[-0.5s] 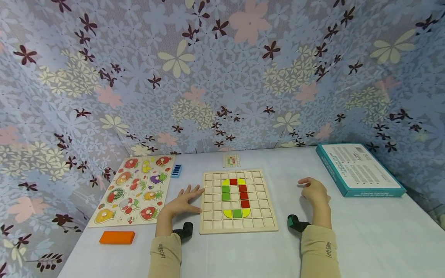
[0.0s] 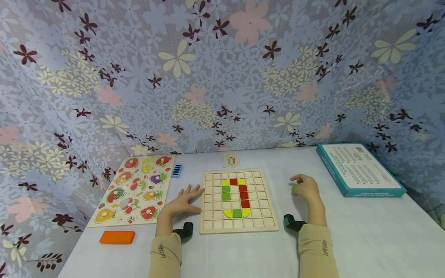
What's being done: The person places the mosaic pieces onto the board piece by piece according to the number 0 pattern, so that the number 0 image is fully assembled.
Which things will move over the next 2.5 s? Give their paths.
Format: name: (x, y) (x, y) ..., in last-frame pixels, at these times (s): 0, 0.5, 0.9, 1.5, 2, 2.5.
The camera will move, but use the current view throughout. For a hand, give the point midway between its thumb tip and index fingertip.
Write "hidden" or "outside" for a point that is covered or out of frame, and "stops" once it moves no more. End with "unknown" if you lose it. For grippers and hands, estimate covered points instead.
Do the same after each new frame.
green square mosaic tile: (295, 188) (280, 181) (273, 180) (258, 182) (240, 187) (230, 195)
right hand: (297, 186) (286, 179) (279, 179) (264, 179) (245, 185) (238, 192)

